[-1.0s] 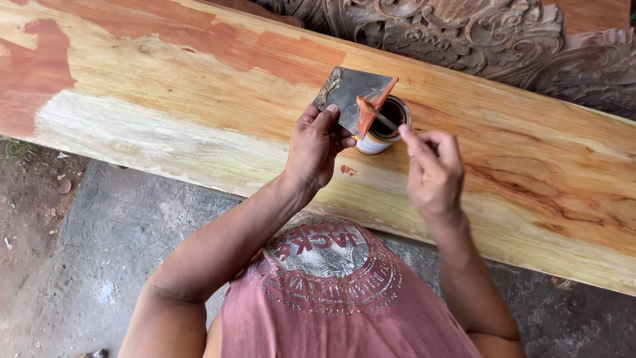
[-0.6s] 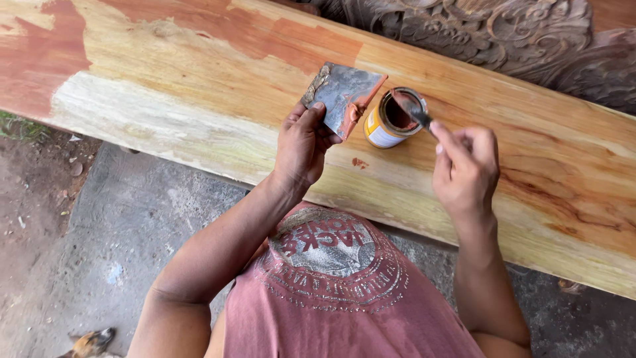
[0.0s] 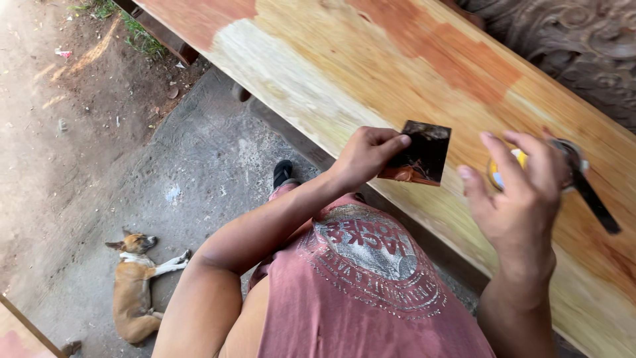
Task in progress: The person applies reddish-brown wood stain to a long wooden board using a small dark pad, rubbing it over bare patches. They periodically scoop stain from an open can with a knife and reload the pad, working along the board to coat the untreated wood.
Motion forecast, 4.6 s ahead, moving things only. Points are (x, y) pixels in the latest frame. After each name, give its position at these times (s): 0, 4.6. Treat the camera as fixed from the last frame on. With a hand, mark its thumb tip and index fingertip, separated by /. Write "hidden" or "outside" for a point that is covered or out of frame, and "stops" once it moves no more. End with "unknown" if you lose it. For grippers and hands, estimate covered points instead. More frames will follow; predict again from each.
square dark scraper pad: (421, 152) (307, 71)
right hand: (464, 166)/(492, 137) (316, 75)/(311, 74)

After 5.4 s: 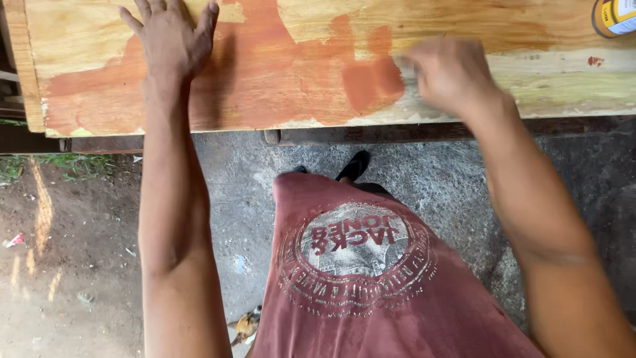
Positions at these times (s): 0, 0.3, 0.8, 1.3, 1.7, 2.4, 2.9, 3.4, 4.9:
square dark scraper pad: (406, 68) (389, 114) (393, 123) (410, 107) (430, 109) (472, 62) (417, 47) (459, 100) (401, 112)
left hand: (216, 4)/outside (290, 95)/(259, 69) (321, 99)/(299, 77) (322, 102)/(300, 78) (323, 103)/(301, 79) (324, 104)/(303, 79) (325, 103)/(303, 77) (325, 104)/(305, 78) (319, 108)/(300, 82)
right hand: (418, 71)/(399, 70) (390, 120)/(375, 113) (405, 113)/(380, 109) (423, 106)/(403, 103) (446, 101)/(430, 98) (477, 69)/(463, 62) (410, 58)/(405, 57) (481, 98)/(457, 93) (407, 140)/(414, 120)

